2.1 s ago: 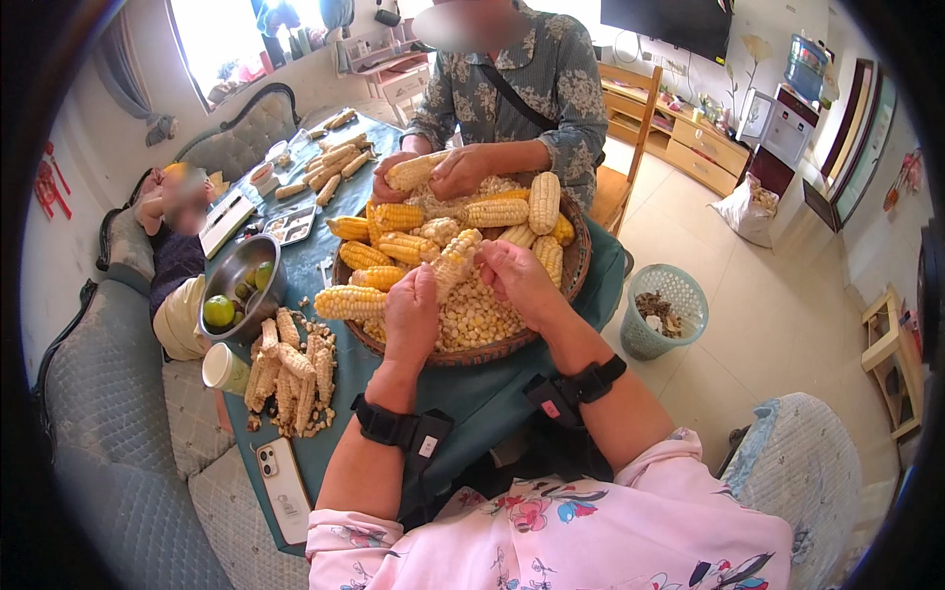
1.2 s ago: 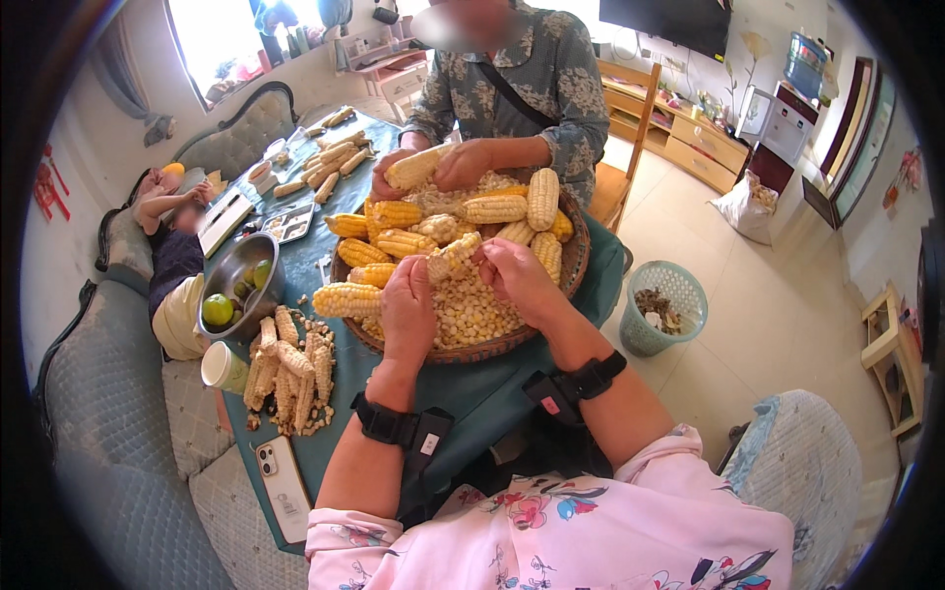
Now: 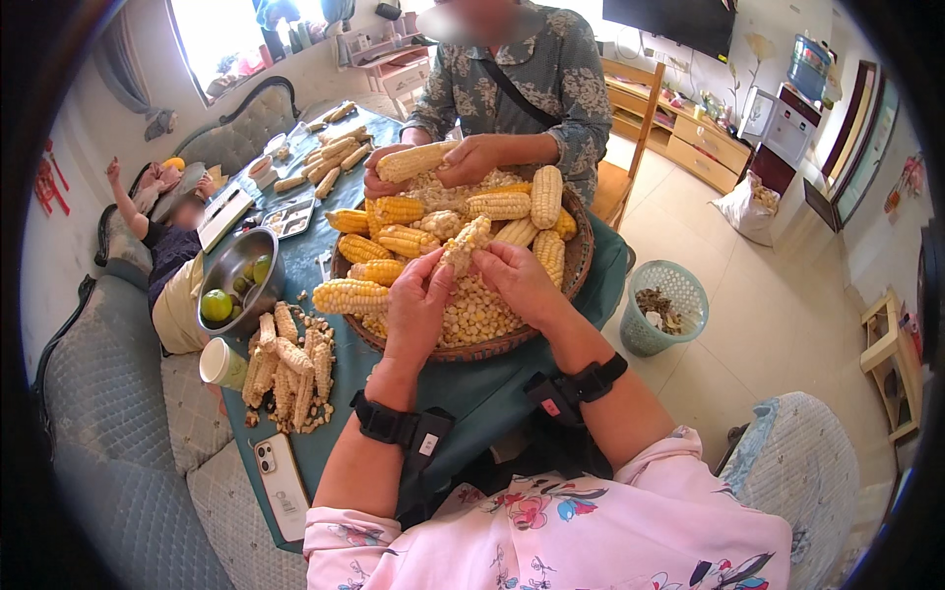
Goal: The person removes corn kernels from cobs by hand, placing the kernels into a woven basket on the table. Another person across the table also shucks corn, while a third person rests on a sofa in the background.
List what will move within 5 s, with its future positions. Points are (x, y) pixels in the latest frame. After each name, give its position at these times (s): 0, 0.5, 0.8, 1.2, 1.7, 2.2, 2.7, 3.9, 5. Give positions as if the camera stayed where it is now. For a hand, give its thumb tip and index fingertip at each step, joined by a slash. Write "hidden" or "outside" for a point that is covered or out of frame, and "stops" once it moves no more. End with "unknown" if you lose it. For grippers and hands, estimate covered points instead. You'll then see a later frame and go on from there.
mostly shelled pale corn cob: (464, 246) (467, 246) (467, 246) (458, 244) (468, 259) (468, 253) (471, 255) (469, 253) (343, 255)
left hand: (450, 264)/(446, 249) (453, 275)/(444, 254) (457, 276)/(448, 255) (446, 263)/(450, 251) (450, 280)/(448, 258) (445, 278)/(441, 251) (448, 279)/(446, 252) (443, 273)/(442, 246) (305, 254)/(316, 251)
right hand: (477, 254)/(471, 267) (487, 255)/(471, 255) (484, 253)/(470, 250) (481, 251)/(484, 259) (490, 233)/(490, 254) (493, 231)/(488, 251) (493, 234)/(494, 249) (508, 227)/(498, 231) (494, 241)/(492, 233)

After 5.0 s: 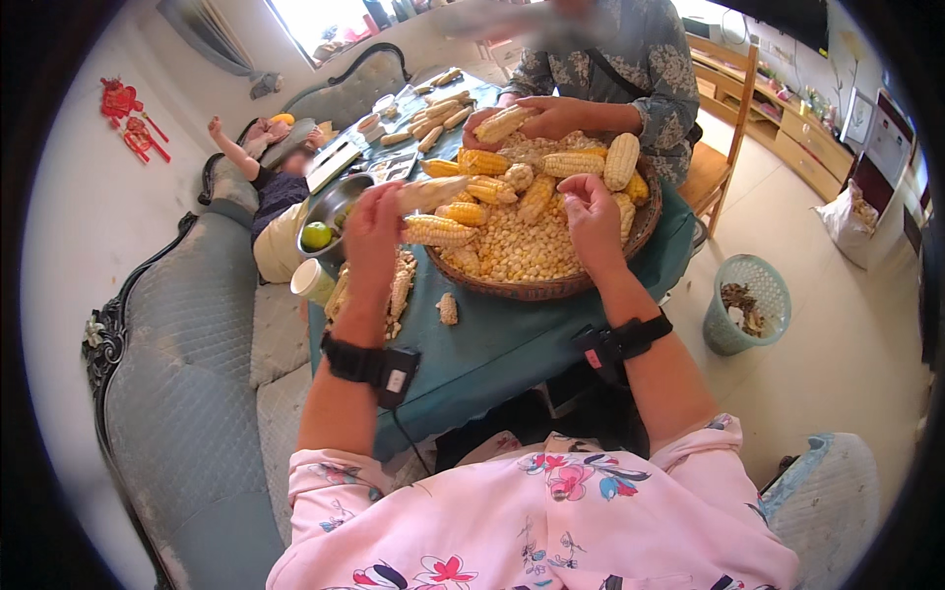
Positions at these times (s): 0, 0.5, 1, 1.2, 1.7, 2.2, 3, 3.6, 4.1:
mostly shelled pale corn cob: (425, 193) (351, 264) (352, 258) (349, 259) hidden hidden hidden hidden hidden
yellow corn cob with stripped rows: (536, 199) (536, 199) (536, 199) (536, 199) (536, 199) (536, 199) (557, 184) (573, 172) (599, 190)
left hand: (392, 189)/(403, 189) (356, 292)/(353, 285) (361, 280)/(349, 259) (355, 281)/(341, 262) (378, 286)/(370, 268) (445, 256)/(446, 241) (553, 258)/(546, 236) (526, 241)/(522, 236) (574, 225)/(552, 202)
right hand: (566, 197)/(564, 190) (560, 199)/(555, 195) (557, 202)/(549, 198) (559, 203)/(552, 197) (558, 204)/(550, 198) (562, 201)/(555, 194) (542, 211)/(529, 192) (580, 157)/(579, 149) (615, 176)/(621, 162)

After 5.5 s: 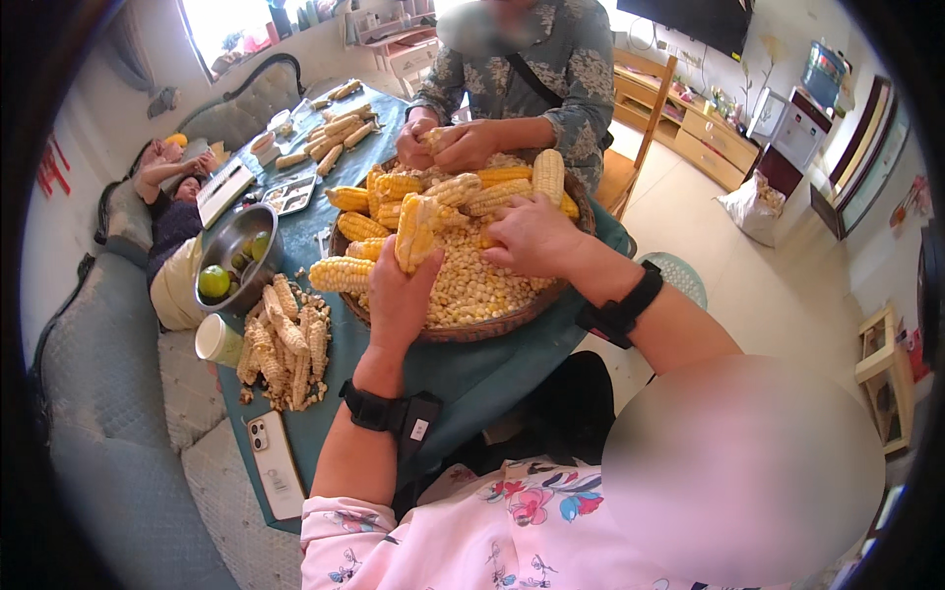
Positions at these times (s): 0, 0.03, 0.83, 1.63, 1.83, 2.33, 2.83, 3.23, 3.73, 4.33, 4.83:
yellow corn cob with stripped rows: (416, 233) (414, 230) (395, 229) (342, 249) (327, 249) (326, 247) (324, 250) (318, 252) (311, 260) (274, 263) (282, 264)
large pale yellow corn cob: (344, 274) (344, 274) (344, 274) (344, 274) (344, 274) (344, 274) (344, 274) (344, 274) (344, 274) (344, 274) (386, 247)
deep orange corn cob: (490, 239) (493, 236) (497, 210) (512, 198) stops
left hand: (439, 249)/(419, 241) (440, 248)/(420, 241) (438, 240)/(418, 235) (403, 241)/(382, 233) (387, 235)/(365, 228) (388, 234)/(365, 230) (389, 234)/(366, 229) (385, 233)/(365, 229) (373, 237)/(363, 234) (316, 239)/(302, 242) (340, 238)/(328, 237)
right hand: (493, 251)/(500, 240) (496, 249)/(502, 238) (509, 215)/(514, 194) (467, 269)/(444, 265) (484, 263)/(463, 258) (488, 281)/(478, 257) (506, 216)/(484, 205) (445, 254)/(429, 245) (469, 236)/(456, 215) (399, 301)/(393, 298) (420, 299)/(409, 298)

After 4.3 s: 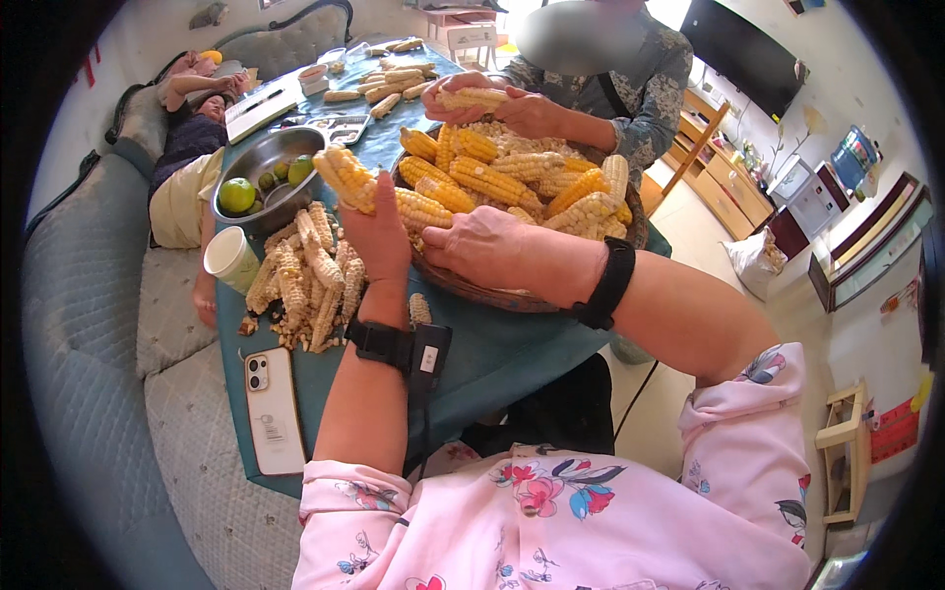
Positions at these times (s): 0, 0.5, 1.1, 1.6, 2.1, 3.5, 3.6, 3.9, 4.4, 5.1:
yellow corn cob with stripped rows: (349, 180) (367, 181) (387, 178) (396, 177) (397, 177) (482, 186) (486, 182) (468, 187) stops
large pale yellow corn cob: (419, 211) (444, 203) (462, 197) (496, 207) (492, 193) hidden hidden hidden hidden hidden
white corn cob with bare tip: hidden hidden hidden hidden hidden (568, 206) (570, 201) (540, 200) (490, 155) (474, 164)
left hand: (383, 173)/(360, 174) (411, 178)/(391, 176) (429, 182)/(402, 177) (436, 185)/(405, 182) (448, 183)/(417, 178) (490, 211)/(488, 185) (499, 210)/(494, 183) (545, 240)/(527, 190) (496, 173)/(498, 145) (466, 171)/(488, 154)
right hand: (453, 259)/(443, 255) (473, 262)/(458, 259) (494, 194)/(494, 194) (465, 256)/(465, 250) (498, 233)/(499, 233) (598, 171)/(594, 167) (600, 165)/(596, 161) (564, 145)/(558, 156) (532, 197)/(528, 200) (506, 196)/(494, 217)

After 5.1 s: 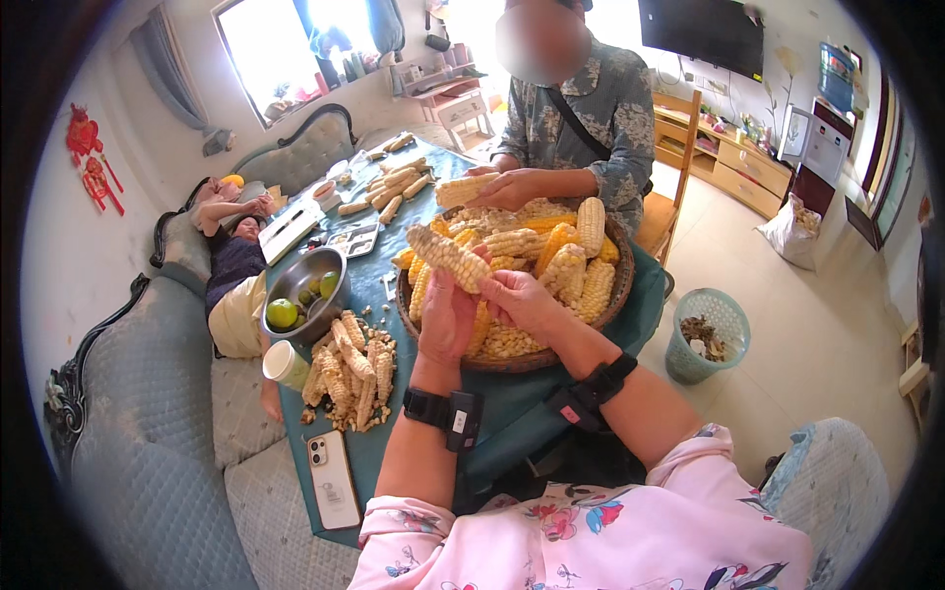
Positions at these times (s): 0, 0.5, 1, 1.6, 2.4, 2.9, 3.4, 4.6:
left hand: (442, 266)/(462, 244) (428, 266)/(476, 260) (450, 265)/(465, 254) (440, 262)/(475, 257) (429, 266)/(470, 260) (458, 264)/(467, 253) (436, 264)/(469, 260) (420, 267)/(470, 266)
right hand: (481, 277)/(481, 297) (475, 292)/(478, 305) (488, 290)/(494, 279) (445, 275)/(449, 267) (480, 296)/(481, 307) (488, 292)/(484, 298) (472, 294)/(474, 305) (475, 272)/(481, 307)

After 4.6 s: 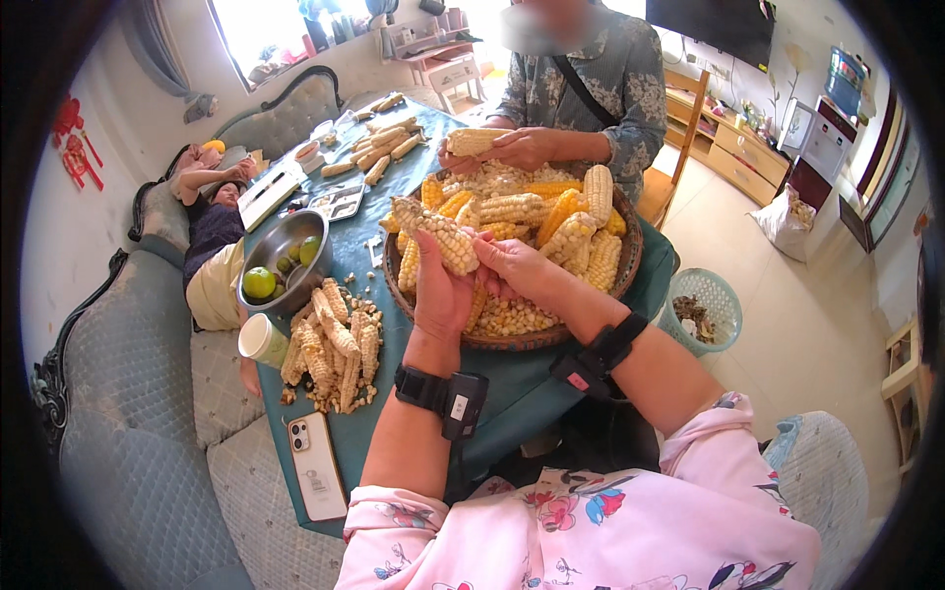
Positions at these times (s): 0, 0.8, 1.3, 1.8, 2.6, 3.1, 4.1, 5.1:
left hand: (413, 230)/(468, 230) (447, 230)/(465, 227) (425, 229)/(465, 228) (413, 230)/(458, 221) (418, 231)/(465, 230) (422, 230)/(462, 224) (436, 225)/(478, 225) (435, 227)/(458, 223)
right hand: (474, 237)/(478, 276) (481, 269)/(479, 279) (466, 254)/(469, 279) (469, 245)/(474, 276) (470, 247)/(468, 273) (470, 250)/(470, 267) (471, 260)/(465, 255) (475, 257)/(469, 247)

